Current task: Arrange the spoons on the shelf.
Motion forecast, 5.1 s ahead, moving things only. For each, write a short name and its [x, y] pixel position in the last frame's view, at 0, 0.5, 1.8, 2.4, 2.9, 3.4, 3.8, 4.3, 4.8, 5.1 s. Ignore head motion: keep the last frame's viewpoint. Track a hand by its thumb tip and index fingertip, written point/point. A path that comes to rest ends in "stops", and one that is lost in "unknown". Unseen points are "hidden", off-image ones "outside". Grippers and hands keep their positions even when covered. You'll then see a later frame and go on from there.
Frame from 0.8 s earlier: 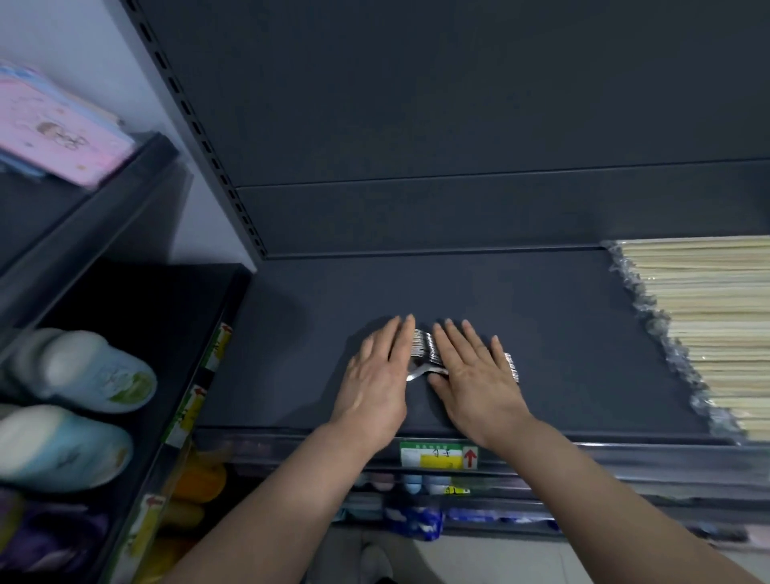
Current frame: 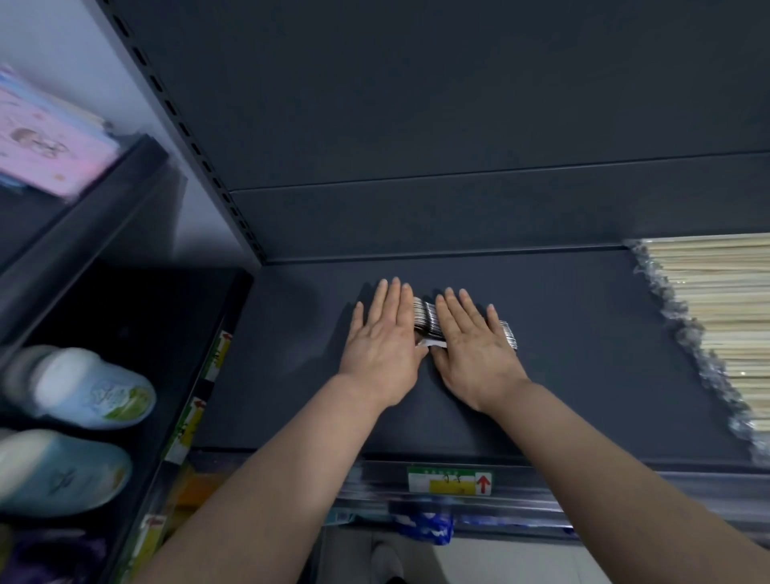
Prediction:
stack of metal spoons: [430, 321] [425, 319] [422, 333] [425, 337] [427, 341] [428, 347] [429, 351] [430, 356] [432, 359] [433, 362]
left hand: [427, 335]/[401, 277] [428, 335]/[399, 275] [431, 361]/[386, 296] [436, 369]/[385, 304] [435, 376]/[384, 314] [431, 380]/[383, 320] [437, 390]/[381, 326] [438, 398]/[380, 333] [434, 402]/[379, 340] [439, 409]/[379, 344]
right hand: [434, 337]/[443, 289] [428, 340]/[439, 288] [436, 369]/[435, 306] [436, 377]/[432, 313] [441, 384]/[432, 320] [444, 393]/[432, 325] [443, 399]/[432, 330] [444, 409]/[431, 337] [449, 412]/[432, 341] [451, 419]/[431, 346]

